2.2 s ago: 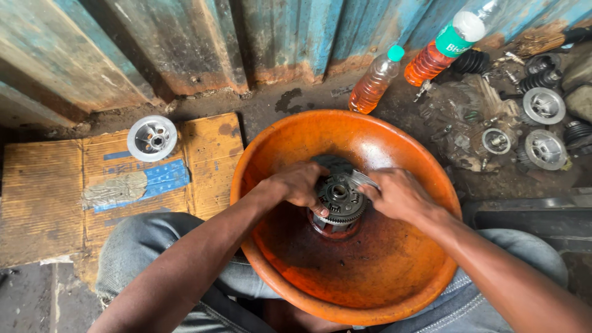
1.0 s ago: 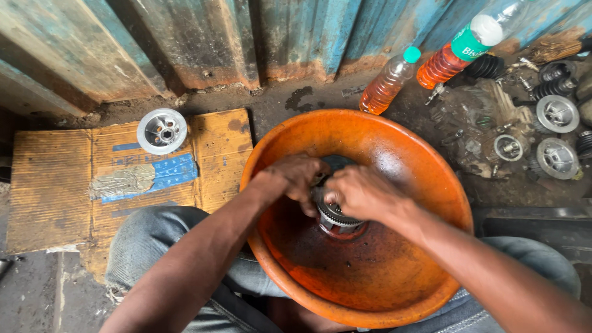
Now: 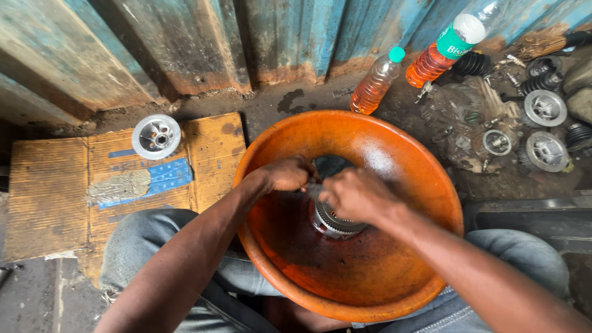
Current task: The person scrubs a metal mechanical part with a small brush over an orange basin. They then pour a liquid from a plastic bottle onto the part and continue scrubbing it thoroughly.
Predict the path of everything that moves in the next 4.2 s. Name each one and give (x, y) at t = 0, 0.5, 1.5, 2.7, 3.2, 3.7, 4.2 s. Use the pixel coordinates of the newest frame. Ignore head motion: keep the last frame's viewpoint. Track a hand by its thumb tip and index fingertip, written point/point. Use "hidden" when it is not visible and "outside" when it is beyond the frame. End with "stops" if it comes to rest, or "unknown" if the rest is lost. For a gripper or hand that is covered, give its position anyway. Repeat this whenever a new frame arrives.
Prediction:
metal clutch basket with gear: (336, 215) (336, 215) (336, 215) (356, 191) (357, 207) (348, 194) (347, 196)
small brush with metal ferrule: (314, 190) (350, 146) (324, 165) (351, 201) (341, 161) (357, 190) (357, 187)
left hand: (312, 184)/(318, 181) (293, 115)/(321, 142) (317, 137)/(321, 147) (339, 228)/(350, 171) (350, 236)/(357, 179) (337, 220)/(339, 153) (338, 223)/(328, 156)
right hand: (326, 195)/(331, 194) (347, 154)/(350, 147) (331, 174)/(333, 174) (360, 206)/(368, 207) (351, 163)/(346, 155) (358, 196)/(367, 197) (356, 194)/(365, 196)

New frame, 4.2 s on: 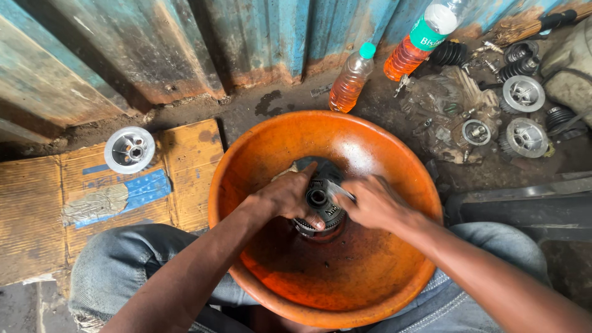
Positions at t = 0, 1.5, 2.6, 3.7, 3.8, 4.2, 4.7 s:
small brush with metal ferrule: (338, 191) (327, 175) (334, 192) (338, 200) (331, 178) (339, 196) (323, 163)
left hand: (319, 229)/(308, 162) (317, 243)/(307, 193) (319, 243)/(310, 190) (317, 240)/(306, 172) (319, 241)/(306, 170) (318, 240)/(306, 172) (317, 235)/(307, 171)
right hand: (337, 198)/(347, 200) (328, 181)/(336, 176) (332, 200)/(344, 197) (336, 209)/(347, 209) (331, 189)/(340, 190) (335, 205)/(343, 203) (320, 170)/(326, 162)

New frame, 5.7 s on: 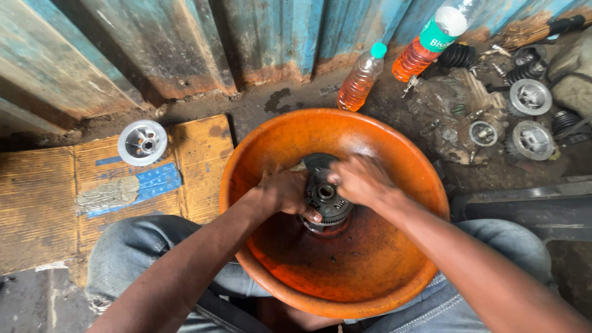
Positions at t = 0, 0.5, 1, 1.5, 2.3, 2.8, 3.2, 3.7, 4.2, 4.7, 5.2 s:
metal clutch basket with gear: (327, 199) (325, 199) (326, 198) (334, 199) (312, 175) (309, 178) (298, 178) (307, 181) (307, 169) (303, 166) (299, 156)
small brush with metal ferrule: (325, 174) (320, 174) (329, 176) (339, 154) (347, 144) (321, 156) (318, 160) (327, 158) (323, 146) (311, 154) (301, 163)
left hand: (320, 223)/(308, 176) (319, 221)/(307, 175) (318, 222)/(308, 177) (343, 230)/(332, 167) (310, 198)/(294, 146) (316, 205)/(300, 147) (310, 199)/(289, 149) (322, 201)/(276, 150) (311, 159)/(299, 147) (292, 137)/(303, 155) (276, 132)/(310, 150)
right hand: (343, 181)/(336, 173) (341, 178)/(334, 174) (345, 182)/(348, 184) (345, 157)/(345, 153) (345, 157)/(349, 147) (313, 163)/(326, 144) (313, 168)/(320, 157) (317, 163)/(324, 152) (318, 153)/(322, 143) (303, 171)/(304, 157) (297, 178)/(299, 164)

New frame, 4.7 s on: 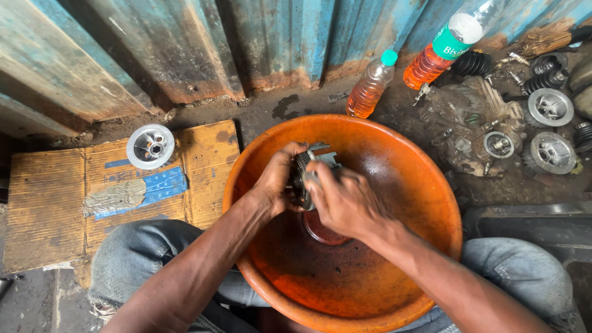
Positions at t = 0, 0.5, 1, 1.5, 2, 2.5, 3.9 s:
metal clutch basket with gear: (313, 176) (308, 165) (309, 159) (303, 158) (290, 159) (299, 187) (310, 201)
small brush with metal ferrule: (320, 165) (309, 174) (308, 193) (322, 195) (350, 162) (351, 156) (330, 162)
left hand: (301, 146)/(313, 164) (285, 140)/(320, 160) (279, 130)/(315, 139) (272, 130)/(317, 140) (259, 123)/(304, 132) (300, 176)/(309, 145) (302, 198)/(330, 165)
right hand: (312, 182)/(313, 167) (306, 188)/(308, 175) (315, 195)/(308, 178) (335, 197)/(321, 188) (354, 170)/(352, 156) (347, 164)/(351, 144) (331, 170)/(325, 160)

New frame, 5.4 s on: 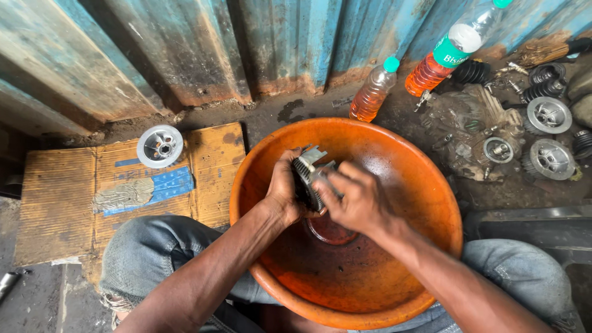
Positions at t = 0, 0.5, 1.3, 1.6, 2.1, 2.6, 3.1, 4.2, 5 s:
metal clutch basket with gear: (310, 176) (309, 175) (308, 168) (305, 168) (304, 168) (298, 164) (299, 163) (310, 188) (315, 201)
small brush with metal ferrule: (320, 176) (322, 173) (334, 167) (329, 181) (357, 162) (356, 165) (349, 166) (351, 171) (318, 183)
left hand: (297, 150)/(321, 161) (296, 149)/(320, 160) (279, 146)/(318, 154) (277, 144)/(316, 150) (272, 144)/(314, 152) (269, 146)/(314, 149) (266, 152)/(311, 152) (303, 152)/(325, 170) (314, 164)/(330, 179)
right hand: (324, 178)/(335, 180) (324, 179)/(328, 173) (330, 181)/(334, 176) (329, 185)/(336, 175) (356, 168)/(355, 158) (349, 176)/(350, 170) (339, 169)/(342, 162) (361, 184)/(351, 165) (321, 189)/(323, 177)

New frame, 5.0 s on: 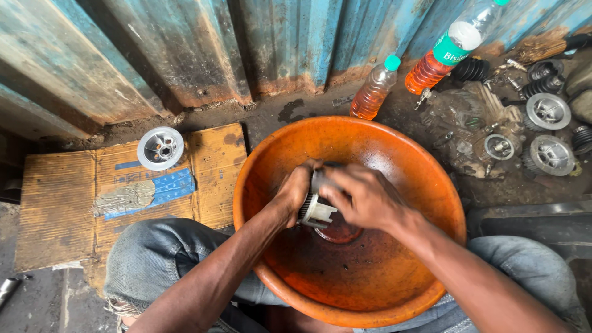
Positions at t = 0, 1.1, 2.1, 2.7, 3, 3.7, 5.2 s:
metal clutch basket with gear: (318, 199) (324, 188) (331, 186) (327, 184) (329, 181) (332, 188) (309, 162)
small brush with metal ferrule: (321, 181) (350, 158) (355, 156) (348, 159) (355, 155) (359, 146) (352, 177)
left hand: (317, 162)/(333, 177) (335, 187)/(317, 154) (341, 212)/(318, 160) (339, 208)/(314, 156) (341, 206)/(311, 157) (323, 225)/(325, 164) (277, 138)/(316, 138)
right hand: (324, 187)/(326, 175) (346, 168)/(349, 163) (343, 162)/(348, 154) (343, 168)/(344, 162) (349, 163)/(352, 158) (363, 155)/(363, 159) (358, 180)/(360, 178)

